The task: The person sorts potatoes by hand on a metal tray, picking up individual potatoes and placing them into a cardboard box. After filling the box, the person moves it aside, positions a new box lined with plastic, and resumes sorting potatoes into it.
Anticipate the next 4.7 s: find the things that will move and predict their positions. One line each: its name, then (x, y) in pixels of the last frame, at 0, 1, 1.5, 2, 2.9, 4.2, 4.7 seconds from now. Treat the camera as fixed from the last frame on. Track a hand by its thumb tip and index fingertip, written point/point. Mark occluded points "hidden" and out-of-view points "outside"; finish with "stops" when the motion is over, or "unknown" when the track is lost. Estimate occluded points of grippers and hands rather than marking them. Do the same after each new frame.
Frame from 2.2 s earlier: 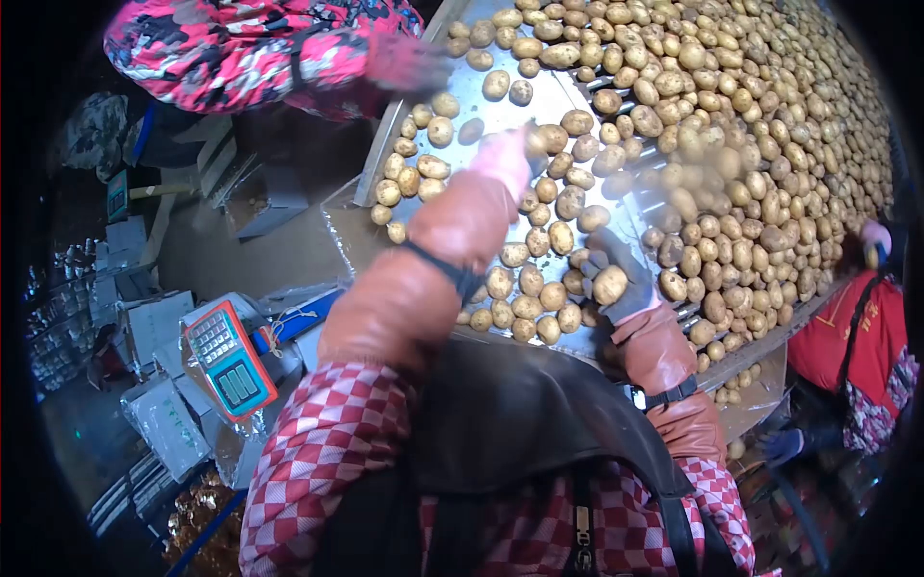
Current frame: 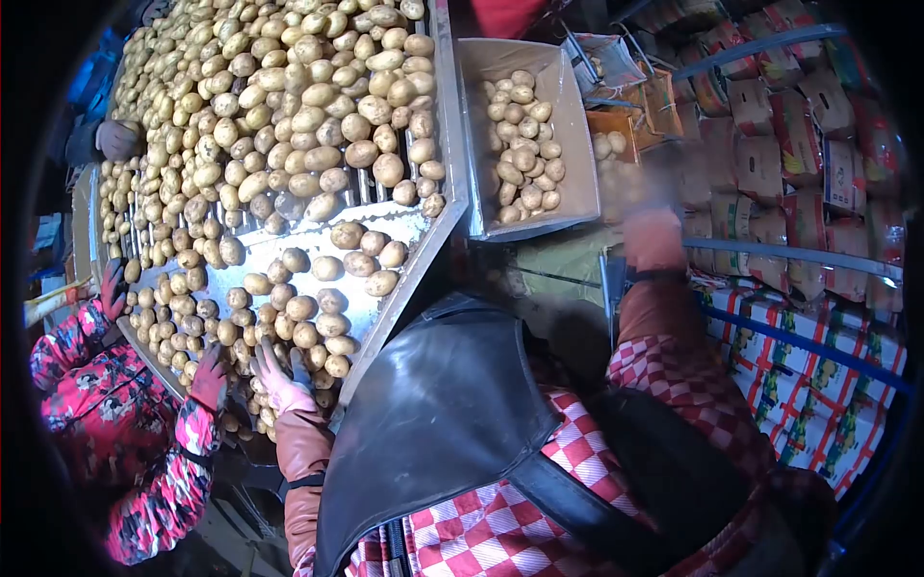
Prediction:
blemished oval potato: hidden (634, 124) (626, 107) hidden hidden hidden hidden
left hand: (300, 353)/(269, 336) (303, 351)/(270, 339) (304, 351)/(272, 340) (308, 355)/(279, 343) (318, 391)/(299, 371) (217, 365)/(210, 364) (279, 380)/(256, 375)
right hand: (629, 174)/(628, 169) (661, 129)/(647, 109) (666, 84)/(638, 71) (647, 127)/(651, 123) (286, 302)/(279, 288) (282, 310)/(283, 315) (420, 153)/(413, 140)

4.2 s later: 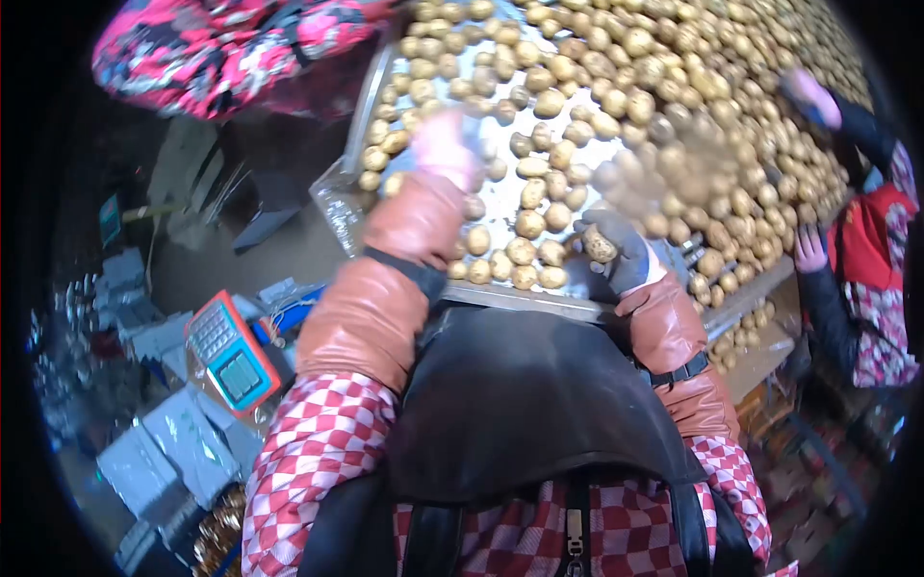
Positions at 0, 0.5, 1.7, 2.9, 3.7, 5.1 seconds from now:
handful of small potatoes: hidden hidden hidden hidden (590, 242) (628, 242)
left hand: (479, 129)/(468, 116) (490, 213)/(478, 179) (494, 121)/(495, 92) (530, 255)/(541, 235) (531, 177)/(520, 162) (581, 178)/(580, 143)
right hand: (619, 225)/(595, 215) (744, 293)/(746, 279) (572, 250)/(563, 224) (611, 225)/(586, 222) (598, 216)/(578, 203) (655, 217)/(620, 205)

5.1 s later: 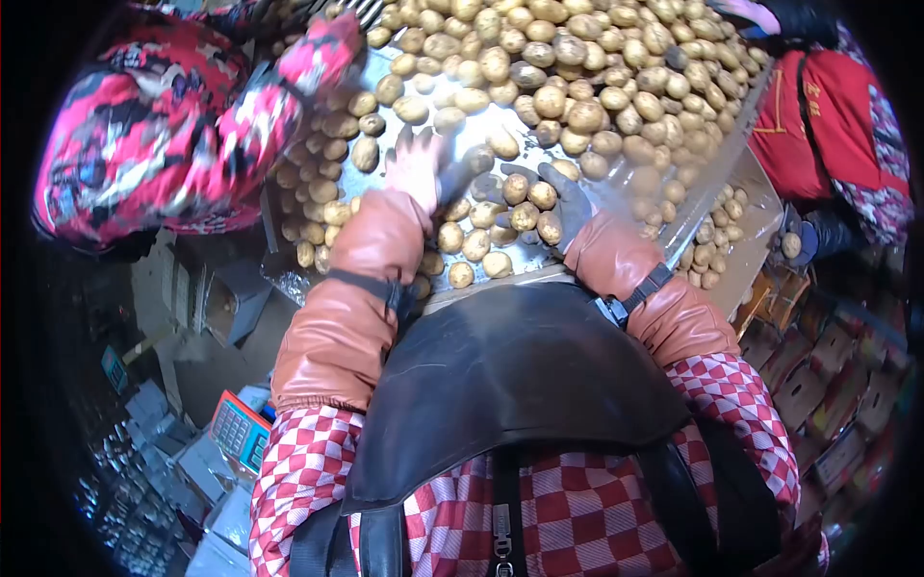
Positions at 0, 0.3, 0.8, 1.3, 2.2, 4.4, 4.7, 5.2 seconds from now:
handful of small potatoes: (531, 205) (593, 212) (769, 320) hidden hidden hidden hidden hidden
large oval potato: hidden hidden hidden hidden hidden (612, 232) (700, 293) hidden
long yellow potato: hidden hidden hidden hidden hidden hidden (584, 253) (622, 225)
left hand: (463, 165)/(450, 132) (490, 244)/(496, 201) (508, 241)/(518, 192) (502, 238)/(515, 194) (433, 267)/(424, 241) (490, 136)/(485, 117) (531, 206)/(531, 184) (645, 267)/(654, 223)
right hand: (547, 168)/(507, 173) (613, 187)/(586, 179) (791, 326)/(787, 311) (791, 285)/(803, 279) (516, 195)/(509, 190) (641, 207)/(609, 194) (716, 273)/(701, 267) (693, 270)/(681, 250)

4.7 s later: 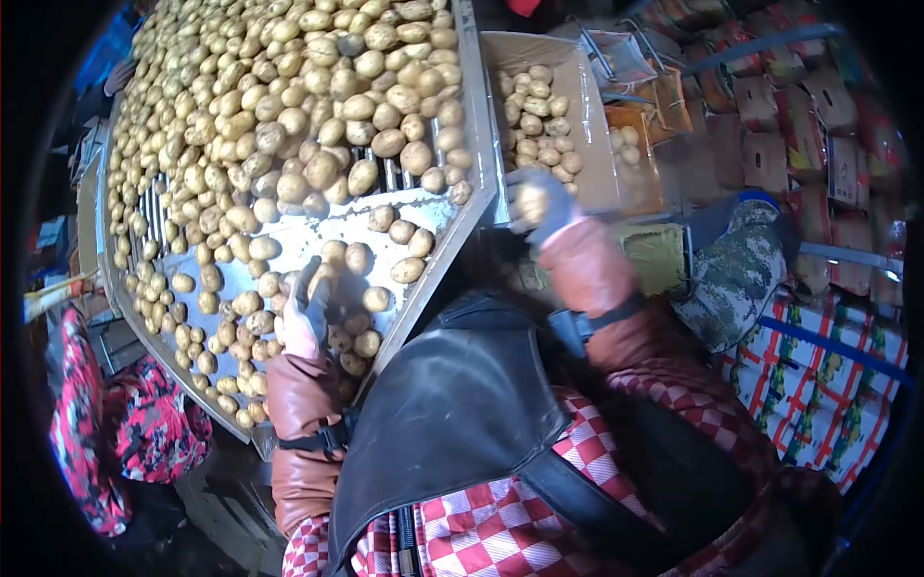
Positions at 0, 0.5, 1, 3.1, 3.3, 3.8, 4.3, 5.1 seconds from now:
long yellow potato: (409, 270) (410, 224) (530, 147) hidden hidden hidden hidden hidden
left hand: (331, 282)/(325, 264) (418, 251)/(409, 204) (282, 343)/(251, 341) (276, 333)/(266, 312) (286, 322)/(273, 317) (358, 283)/(330, 247) (356, 307)/(339, 271) (333, 343)/(311, 326)
right hand: (522, 173)/(510, 180) (494, 195)/(478, 188) (544, 132)/(512, 123) (475, 168)/(467, 141) (325, 195)/(303, 157) (345, 241)/(329, 247) (424, 150)/(425, 120) (383, 196)/(369, 165)

